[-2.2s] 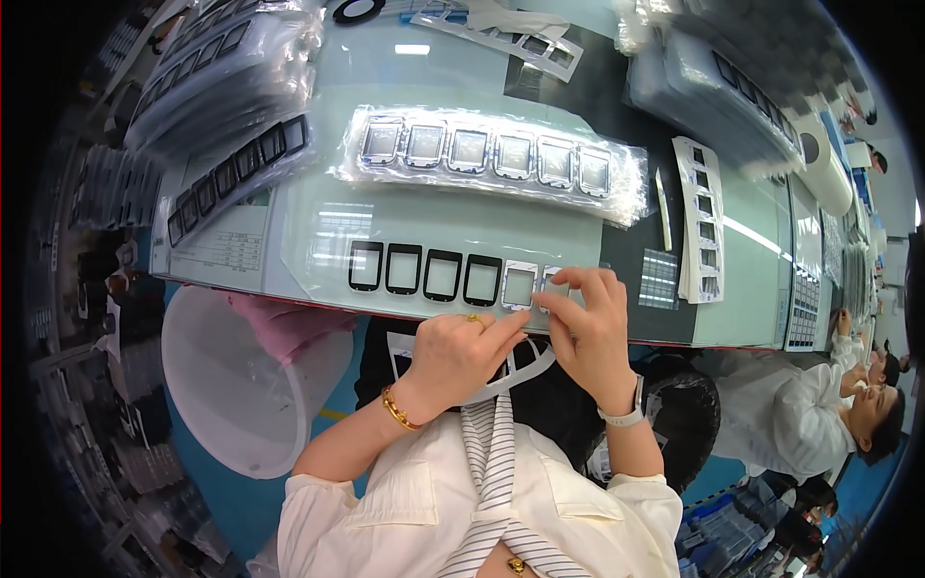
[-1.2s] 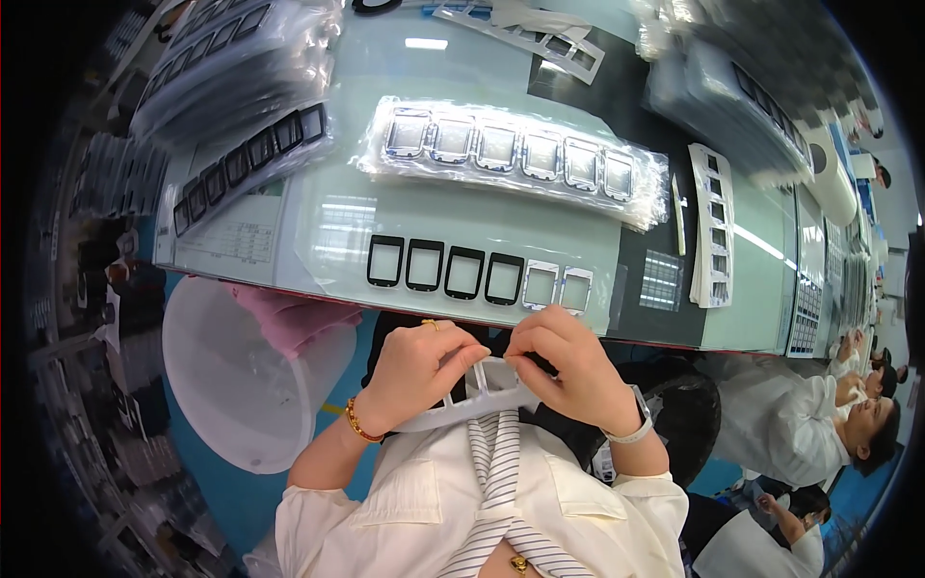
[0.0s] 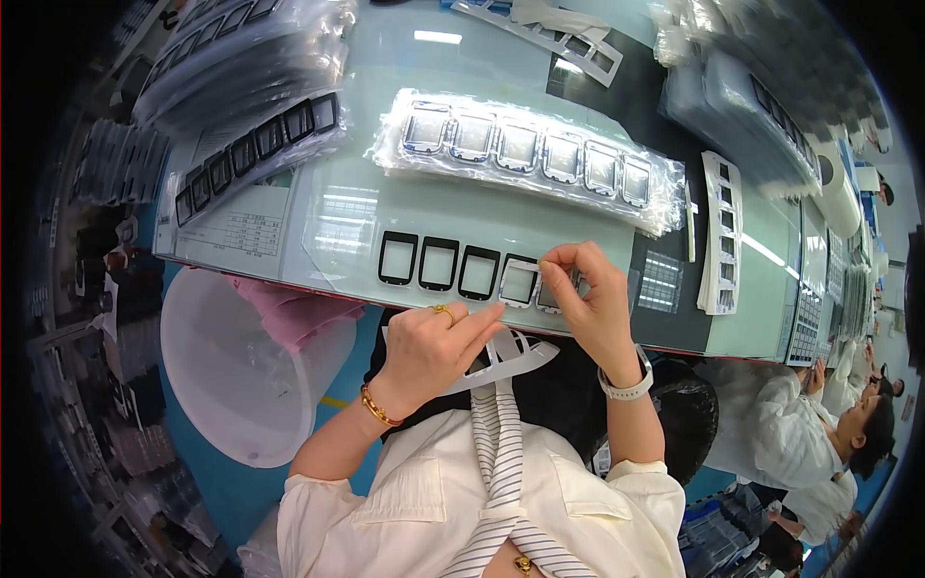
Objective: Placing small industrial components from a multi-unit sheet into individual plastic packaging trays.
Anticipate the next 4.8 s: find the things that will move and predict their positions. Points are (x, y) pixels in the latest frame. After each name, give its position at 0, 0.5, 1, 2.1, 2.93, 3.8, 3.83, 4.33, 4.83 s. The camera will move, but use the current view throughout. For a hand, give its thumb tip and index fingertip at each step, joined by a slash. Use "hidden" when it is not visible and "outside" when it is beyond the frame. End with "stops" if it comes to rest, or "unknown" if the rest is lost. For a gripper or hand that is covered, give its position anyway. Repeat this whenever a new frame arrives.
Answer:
white backing strip with cut-outs: (480, 364) (472, 363) (473, 361) (475, 363) (475, 384) (471, 363) stops
white adhesive frame: hidden hidden hidden hidden (494, 372) (491, 276) (490, 275) (483, 278) (481, 276)
left hand: (493, 326)/(499, 306) (499, 328)/(506, 310) (497, 328)/(505, 311) (489, 319)/(501, 299) (483, 350)/(480, 337) (459, 333)/(457, 326) (458, 331)/(458, 323) (457, 319)/(463, 304) (455, 316)/(463, 297)
right hand: (545, 268)/(547, 265) (544, 268)/(547, 264) (547, 271)/(550, 265) (565, 284)/(545, 257) (512, 368)/(520, 359) (517, 263)/(518, 260) stops

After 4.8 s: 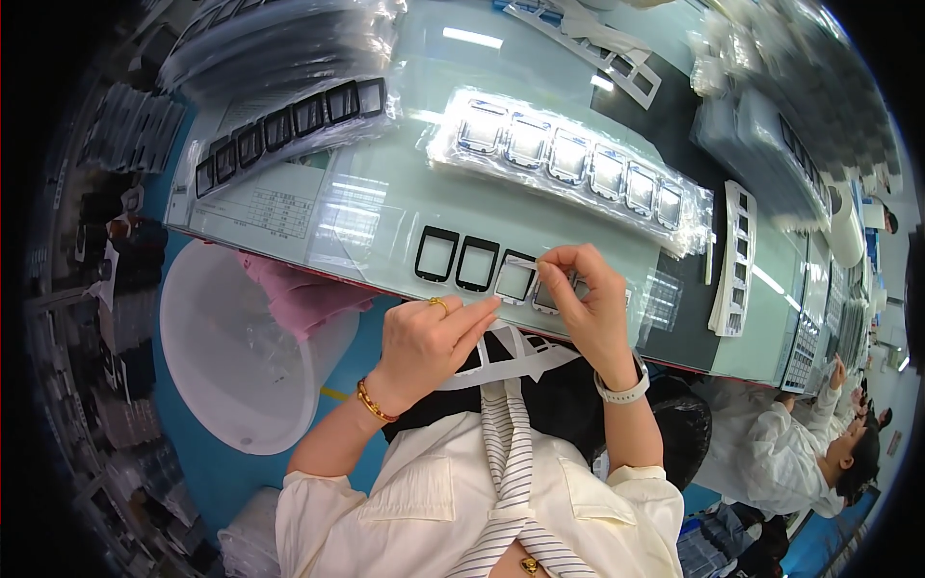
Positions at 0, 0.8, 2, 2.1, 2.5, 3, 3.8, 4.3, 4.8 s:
white backing strip with cut-outs: (500, 360) (509, 361) (505, 364) (503, 367) (502, 370) (474, 370) (460, 345) stops
white adhesive frame: hidden hidden hidden hidden (502, 366) (484, 362) (480, 266) stops
left hand: (483, 317)/(495, 299) (500, 327)/(514, 310) (507, 324)/(516, 308) (508, 330)/(517, 309) (485, 360)/(490, 332) (457, 331)/(451, 330) (455, 313)/(463, 296) (451, 308)/(459, 291) (464, 314)/(475, 297)
right hand: (544, 268)/(546, 263) (543, 272)/(545, 269) (558, 299)/(541, 279) (551, 315)/(535, 295) (531, 358)/(528, 345) (501, 353)/(498, 344) (512, 252)/(515, 250) stops

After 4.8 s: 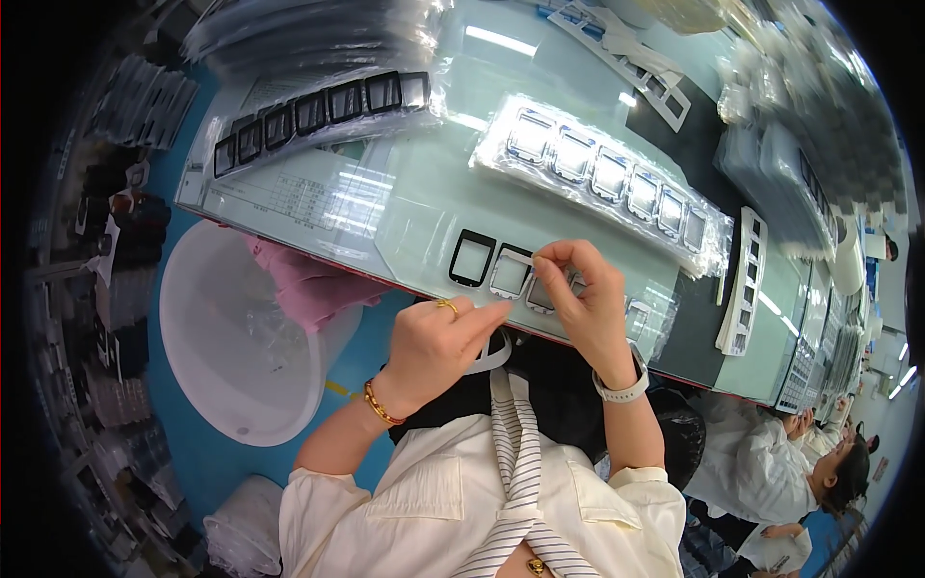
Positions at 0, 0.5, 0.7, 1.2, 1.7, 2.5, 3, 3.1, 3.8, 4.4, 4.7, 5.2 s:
white backing strip with cut-outs: (486, 355) (492, 358) (492, 357) (493, 357) (495, 371) (444, 336) (455, 352) (454, 352) (455, 351) (468, 354) stops
white adhesive frame: hidden hidden hidden hidden (512, 365) (537, 298) (477, 261) stops
left hand: (492, 320)/(505, 305) (501, 321)/(516, 305) (503, 320)/(516, 305) (502, 320)/(513, 306) (502, 356)/(492, 319) (428, 313)/(421, 330) (458, 311)/(459, 295) (461, 311)/(461, 293) (455, 306)/(462, 285) (470, 308)/(480, 293) stops
right hand: (541, 262)/(544, 257) (541, 258)/(546, 254) (540, 256)/(542, 250) (555, 295)/(533, 275) (524, 356)/(511, 335) (528, 289)/(529, 284) (506, 245)/(509, 241) (504, 246)/(507, 241) (503, 246)/(507, 241) (506, 242)/(508, 238) (503, 242)/(504, 235) (532, 268)/(502, 245)

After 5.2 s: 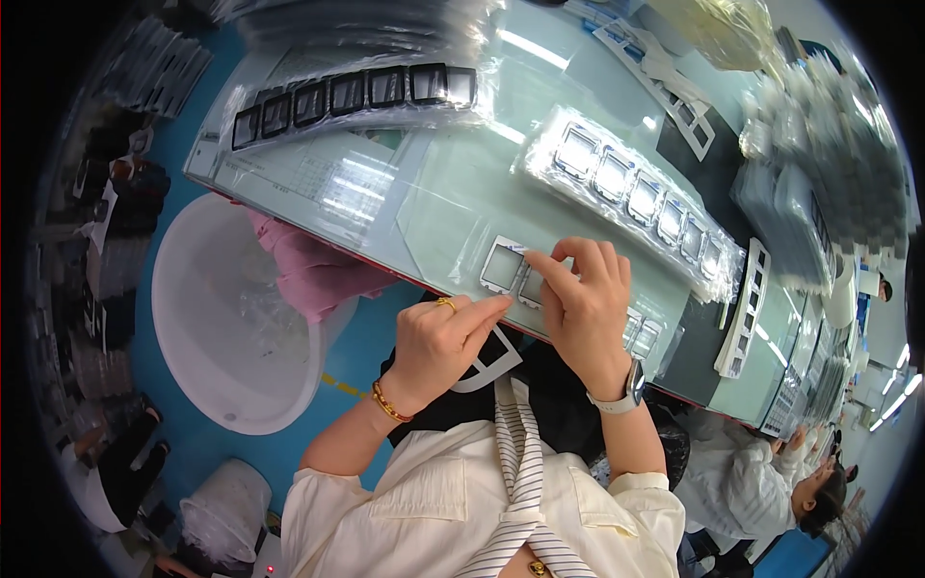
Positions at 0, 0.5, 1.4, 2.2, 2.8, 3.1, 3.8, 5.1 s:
white backing strip with cut-outs: (488, 360) (562, 438) hidden hidden hidden hidden hidden hidden
clear sheet with six black bezels: (580, 303) (580, 303) (580, 303) (580, 303) (580, 303) (580, 303) (580, 303) (665, 232)
white adhesive frame: (596, 312) (596, 312) (596, 312) (596, 312) (596, 312) hidden hidden (680, 243)
white adhesive frame: (567, 298) (567, 298) (567, 298) (567, 298) (567, 298) hidden hidden (659, 225)
white adhesive frame: (535, 285) (535, 285) (535, 285) (535, 285) (535, 285) (535, 285) hidden (631, 204)
white adhesive frame: (503, 266) (503, 266) (503, 266) (503, 266) (503, 266) (503, 266) hidden (608, 186)
clear protective film: hidden hidden (237, 176) (834, 453) (669, 315) (633, 328) (564, 291) (672, 236)
left hand: (493, 313)/(506, 298) (553, 417)/(570, 402) (242, 178)/(242, 182) (768, 315)/(680, 215) (641, 278)/(629, 267) (643, 323)/(637, 315) (529, 270)/(521, 211) (546, 154)/(542, 143)
right hand: (558, 279)/(534, 253) (565, 425)/(555, 392) (669, 462)/(669, 446) (657, 429)/(654, 433) (622, 428)/(624, 428) (607, 439)/(612, 434) (561, 311)/(579, 258) (728, 300)/(726, 308)

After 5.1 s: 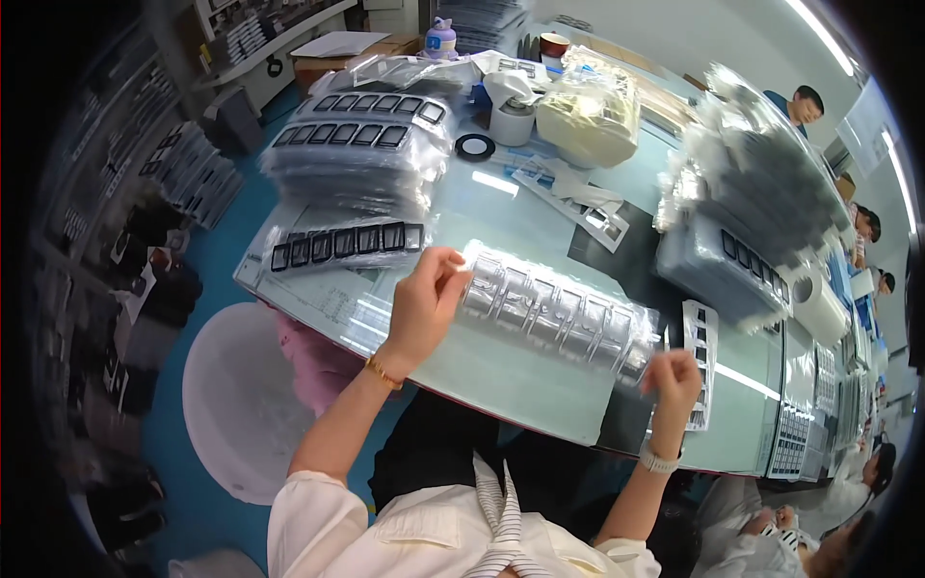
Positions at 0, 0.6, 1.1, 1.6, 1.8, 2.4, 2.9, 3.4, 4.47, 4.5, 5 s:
clear sheet with six black bezels: (556, 312) (545, 297) (554, 298) stops
clear sheet with six black bezels: (353, 243) (353, 243) (353, 243) (347, 246) (348, 244) (349, 244) (355, 243) (497, 375) (509, 376) (509, 377) (522, 380)
clear protective film: hidden hidden hidden hidden hidden hidden hidden (490, 375) (499, 377) (498, 378) (516, 374)
left hand: (459, 275)/(454, 269) (459, 253)/(457, 238) (456, 253)/(459, 226) (396, 259)/(387, 224) (395, 260)/(387, 223) (379, 267)/(372, 228) (365, 247)/(372, 235) (527, 422)/(553, 402) (569, 423)/(577, 416) (568, 422)/(577, 415) (568, 401)/(573, 400)
right hand: (653, 356)/(653, 365) (630, 312)/(629, 322) (652, 311)/(658, 311) (554, 398)/(555, 396) (557, 395)/(558, 394) (555, 398)/(557, 397) (556, 398)/(558, 397) (589, 416)/(591, 410) (582, 428)/(588, 428) (583, 428)/(588, 428) (590, 423)/(603, 418)

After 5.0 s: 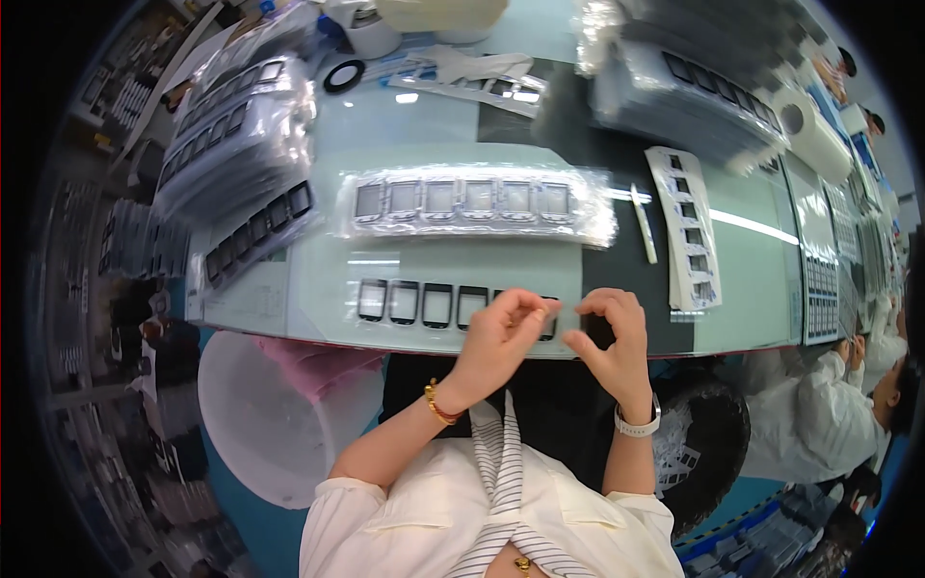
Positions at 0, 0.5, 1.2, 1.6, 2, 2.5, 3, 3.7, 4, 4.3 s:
clear protective film: (462, 298) (298, 301) (231, 291) (192, 316) (193, 286) hidden hidden hidden hidden hidden
white backing strip with cut-outs: (688, 225) (688, 225) (688, 225) (688, 223) (699, 182) (438, 396) (459, 379) (474, 411) (476, 384) (478, 384)
white adhesive frame: hidden hidden hidden hidden hidden (515, 368) (524, 375) (565, 372) (549, 319) (547, 319)
left hand: (534, 312)/(541, 308) (271, 296)/(280, 287) (220, 306)/(226, 283) (182, 349)/(183, 328) (184, 338)/(181, 306) (463, 369)/(471, 317) (479, 373)/(497, 355) (509, 371)/(501, 369) (529, 366)/(533, 350) (528, 364)/(534, 348)
right hand: (570, 330)/(584, 321) (583, 306)/(600, 315) (597, 309)/(611, 314) (685, 272)/(700, 264) (732, 274)/(739, 263) (516, 395)/(511, 375) (533, 364)/(533, 346) (587, 357)/(592, 359) (572, 302)/(574, 300) (568, 302)/(572, 300)

